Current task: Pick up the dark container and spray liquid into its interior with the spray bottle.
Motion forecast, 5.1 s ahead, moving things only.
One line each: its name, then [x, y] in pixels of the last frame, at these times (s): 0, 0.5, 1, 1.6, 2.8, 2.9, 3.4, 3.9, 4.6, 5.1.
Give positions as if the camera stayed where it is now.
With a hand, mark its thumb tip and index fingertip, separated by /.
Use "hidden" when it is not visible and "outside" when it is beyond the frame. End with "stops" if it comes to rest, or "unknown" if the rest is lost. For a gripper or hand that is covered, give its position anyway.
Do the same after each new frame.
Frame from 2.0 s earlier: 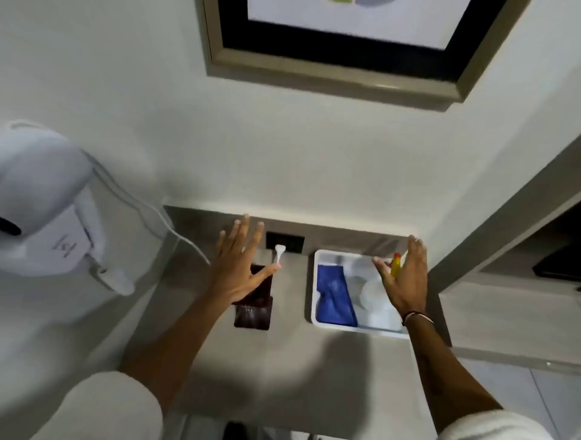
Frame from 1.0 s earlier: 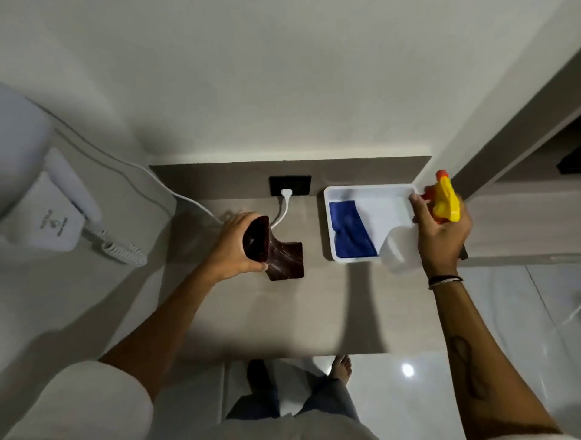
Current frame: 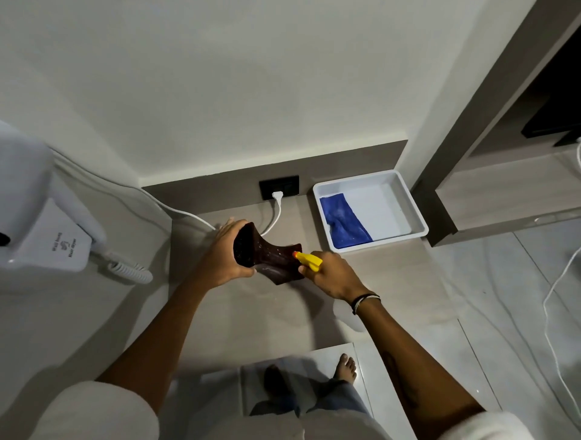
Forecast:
dark red vase-shaped container: [269, 254] [257, 257] [256, 265] [261, 262] [260, 261] [259, 262] [260, 260] [261, 268] stops
spray bottle with yellow trigger head: [336, 292] [340, 286] [331, 284] [338, 290] [316, 285] [322, 287] [344, 292] [343, 289] [325, 289] [345, 292]
left hand: [256, 272]/[246, 225] [250, 242]/[229, 240] [252, 255]/[229, 232] [246, 289]/[234, 235] [252, 283]/[238, 244] [249, 283]/[237, 241] [253, 275]/[233, 242] [253, 258]/[226, 245] [249, 290]/[239, 243] [254, 286]/[232, 244]
right hand: [299, 266]/[308, 269] [306, 257]/[315, 264] [290, 262]/[294, 262] [299, 268]/[303, 269] [277, 263]/[273, 251] [282, 266]/[280, 255] [311, 262]/[317, 265] [307, 264]/[317, 268] [283, 269]/[280, 258] [311, 271]/[321, 272]

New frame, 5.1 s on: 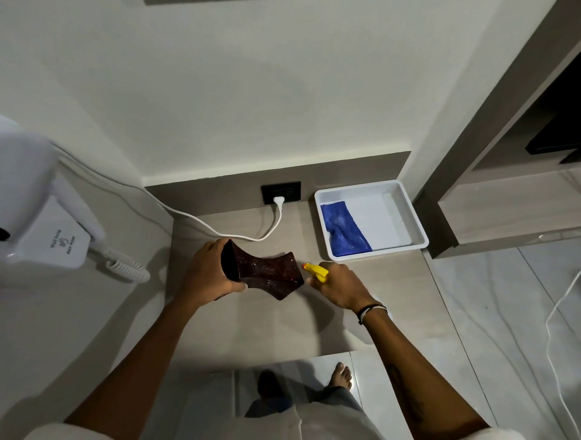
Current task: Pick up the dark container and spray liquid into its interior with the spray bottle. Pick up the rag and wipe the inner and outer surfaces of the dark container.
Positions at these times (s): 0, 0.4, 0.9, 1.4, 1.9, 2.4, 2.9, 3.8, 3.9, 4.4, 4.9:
dark red vase-shaped container: [261, 270] [261, 270] [273, 263] [279, 261] [278, 259] [278, 259] [258, 270] [244, 279] [245, 277] [253, 281] [260, 274]
spray bottle with yellow trigger head: [341, 301] [345, 276] [399, 205] [392, 210] stops
blue rag: [343, 230] [343, 230] [343, 230] [343, 230] [343, 230] [337, 227] [323, 244] [277, 283] [285, 283] [302, 294] [262, 286]
left hand: [250, 291]/[231, 247] [257, 285]/[235, 236] [280, 283]/[266, 231] [287, 285]/[273, 232] [294, 280]/[272, 228] [285, 280]/[271, 230] [250, 286]/[231, 245] [234, 304]/[218, 259] [236, 303]/[219, 256] [244, 281]/[218, 258] [245, 296]/[235, 263]
right hand: [308, 278]/[318, 279] [320, 247]/[319, 244] [392, 184]/[400, 182] [384, 198]/[394, 189] [332, 231]/[334, 207] [335, 230]/[332, 209] [330, 242]/[328, 218] [279, 304]/[267, 262] [283, 305]/[275, 260] [310, 292]/[305, 261] [261, 289]/[265, 257]

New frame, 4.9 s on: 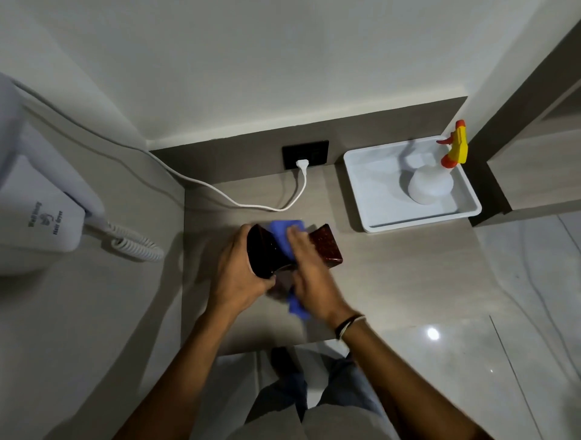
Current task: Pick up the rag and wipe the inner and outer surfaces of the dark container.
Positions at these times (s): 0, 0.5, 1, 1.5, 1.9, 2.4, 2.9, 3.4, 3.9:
dark red vase-shaped container: [289, 249] [281, 253] [288, 246] [290, 250] [303, 251] [301, 251] [300, 250] [292, 245] [290, 247]
blue rag: [292, 263] [315, 249] [338, 260] [339, 255] [276, 264] [273, 266] [271, 266] [339, 273] [333, 253]
left hand: [273, 275]/[259, 238] [267, 282]/[248, 234] [278, 271]/[255, 232] [281, 285]/[250, 221] [272, 269]/[263, 232] [272, 266]/[262, 235] [269, 271]/[258, 234] [277, 264]/[242, 216] [274, 280]/[249, 216]
right hand: [292, 266]/[294, 230] [320, 274]/[312, 228] [345, 260]/[342, 225] [348, 249]/[340, 220] [285, 286]/[278, 233] [276, 285]/[275, 233] [274, 288]/[263, 239] [349, 271]/[337, 234] [338, 254]/[336, 221]

